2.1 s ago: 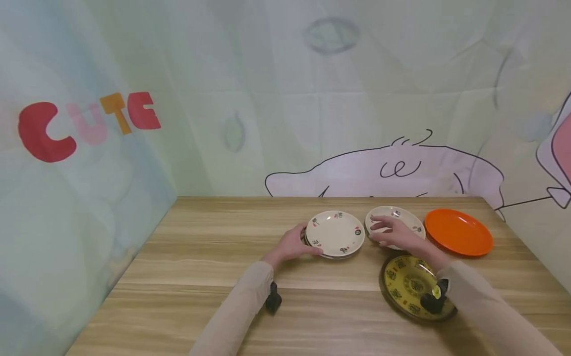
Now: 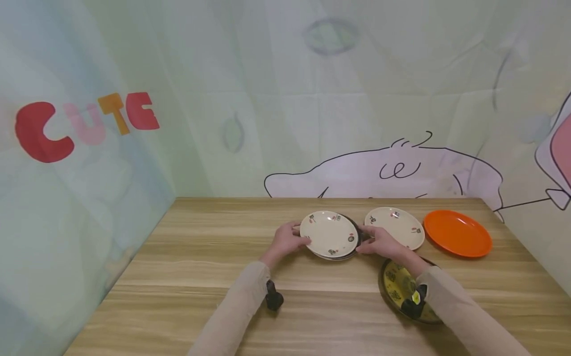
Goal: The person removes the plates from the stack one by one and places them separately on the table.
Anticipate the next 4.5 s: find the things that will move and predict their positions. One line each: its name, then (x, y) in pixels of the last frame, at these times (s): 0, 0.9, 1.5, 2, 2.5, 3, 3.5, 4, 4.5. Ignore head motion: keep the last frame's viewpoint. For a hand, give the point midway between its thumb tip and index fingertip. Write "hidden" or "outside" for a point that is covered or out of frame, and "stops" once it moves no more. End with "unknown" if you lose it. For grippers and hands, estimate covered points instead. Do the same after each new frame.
cream plate with small flower motifs: (328, 233) (326, 234) (314, 227) (294, 221) (276, 224) (268, 229) (270, 234) stops
left hand: (295, 231) (292, 228) (279, 224) (260, 222) (243, 224) (235, 230) (238, 234) stops

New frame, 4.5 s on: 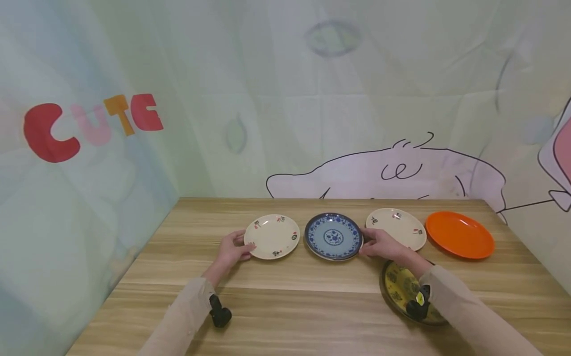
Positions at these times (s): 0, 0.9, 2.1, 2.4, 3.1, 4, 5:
blue patterned plate: (334, 236) (334, 236) (334, 236) (334, 236) (334, 236) (334, 236) (324, 225)
left hand: (240, 237) (239, 237) (278, 224) (288, 229) (296, 231) (299, 235) (290, 224)

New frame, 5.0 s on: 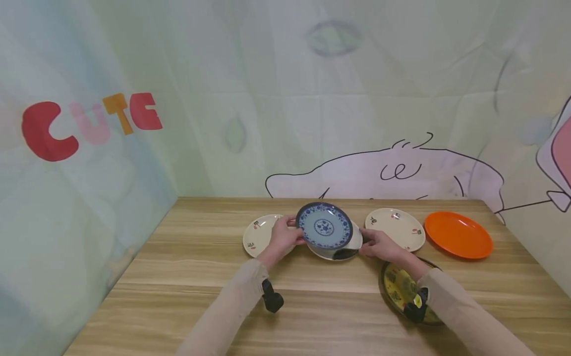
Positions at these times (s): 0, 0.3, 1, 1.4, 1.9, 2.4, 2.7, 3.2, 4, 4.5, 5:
blue patterned plate: (324, 225) (315, 224) (295, 226) (280, 226) (261, 227) (244, 226) (232, 224) (217, 228) (216, 233) stops
left hand: (290, 224) (282, 222) (261, 225) (247, 227) (228, 229) (211, 230) (199, 231) (186, 236) (184, 241) (184, 243) (185, 248)

